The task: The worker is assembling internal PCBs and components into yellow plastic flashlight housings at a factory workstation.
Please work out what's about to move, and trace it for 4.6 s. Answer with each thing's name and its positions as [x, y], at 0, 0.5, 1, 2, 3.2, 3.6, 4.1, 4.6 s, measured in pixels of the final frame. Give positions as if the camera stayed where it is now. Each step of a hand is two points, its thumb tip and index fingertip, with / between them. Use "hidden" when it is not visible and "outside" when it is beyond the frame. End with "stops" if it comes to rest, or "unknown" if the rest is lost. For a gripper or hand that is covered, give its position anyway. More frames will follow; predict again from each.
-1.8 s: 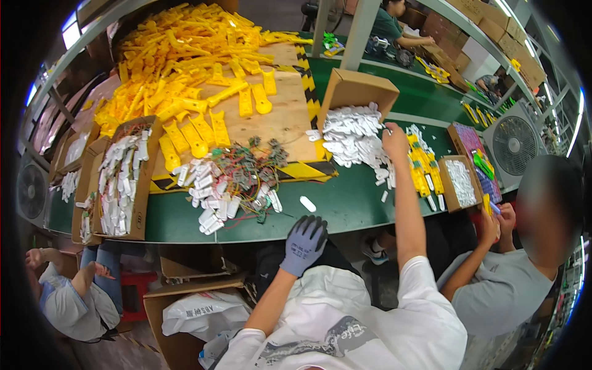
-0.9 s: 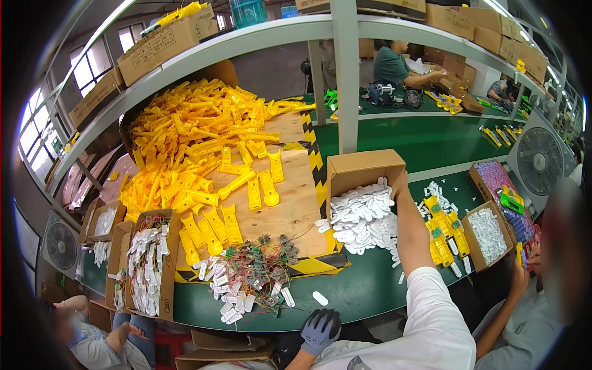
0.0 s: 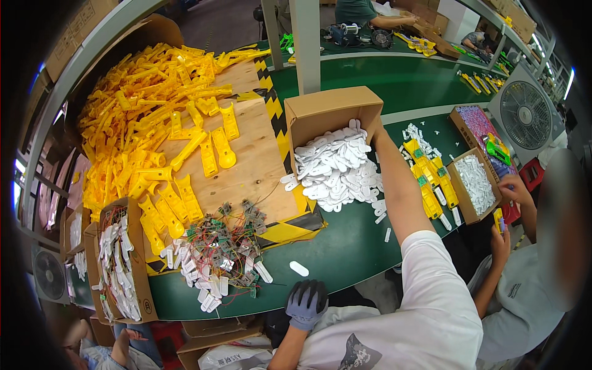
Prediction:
left hand: [322, 295]/[320, 286] [323, 295]/[320, 286] [322, 296]/[321, 286] [322, 295]/[321, 286] [330, 292]/[325, 282] [331, 291]/[327, 280] [332, 287]/[330, 277] [333, 285]/[331, 273]

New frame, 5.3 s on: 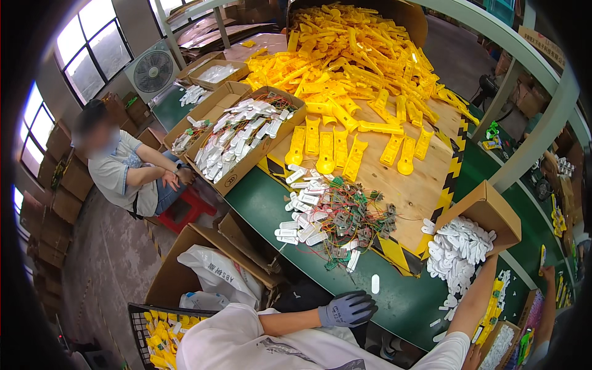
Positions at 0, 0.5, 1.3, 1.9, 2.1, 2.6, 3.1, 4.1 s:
left hand: [365, 316]/[376, 308] [365, 316]/[375, 308] [367, 317]/[378, 309] [367, 315]/[374, 308] [364, 316]/[372, 309] [367, 316]/[376, 307] [368, 317]/[378, 308] [342, 304]/[350, 296]

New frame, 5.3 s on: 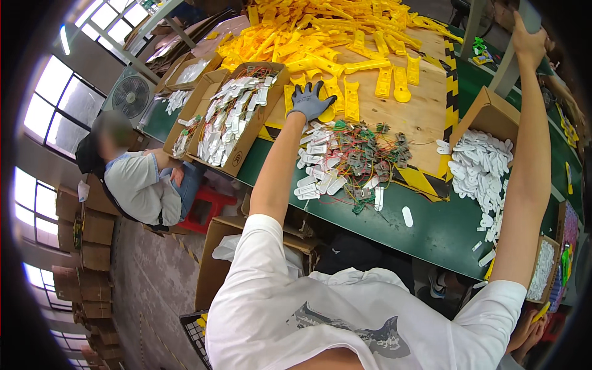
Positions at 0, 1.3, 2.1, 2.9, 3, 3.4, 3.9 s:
yellow plastic flashlight housing: [325, 107] [309, 46] [352, 201] [351, 247] [349, 247] [340, 241] [330, 235]
small green circuit board with wires and white piece: hidden hidden hidden hidden [401, 132] [417, 123] [454, 113]
left hand: [335, 99]/[320, 82] [327, 72]/[284, 42] [340, 231]/[321, 206] [360, 261]/[363, 245] [360, 261]/[361, 243] [352, 253]/[351, 235] [344, 247]/[340, 229]

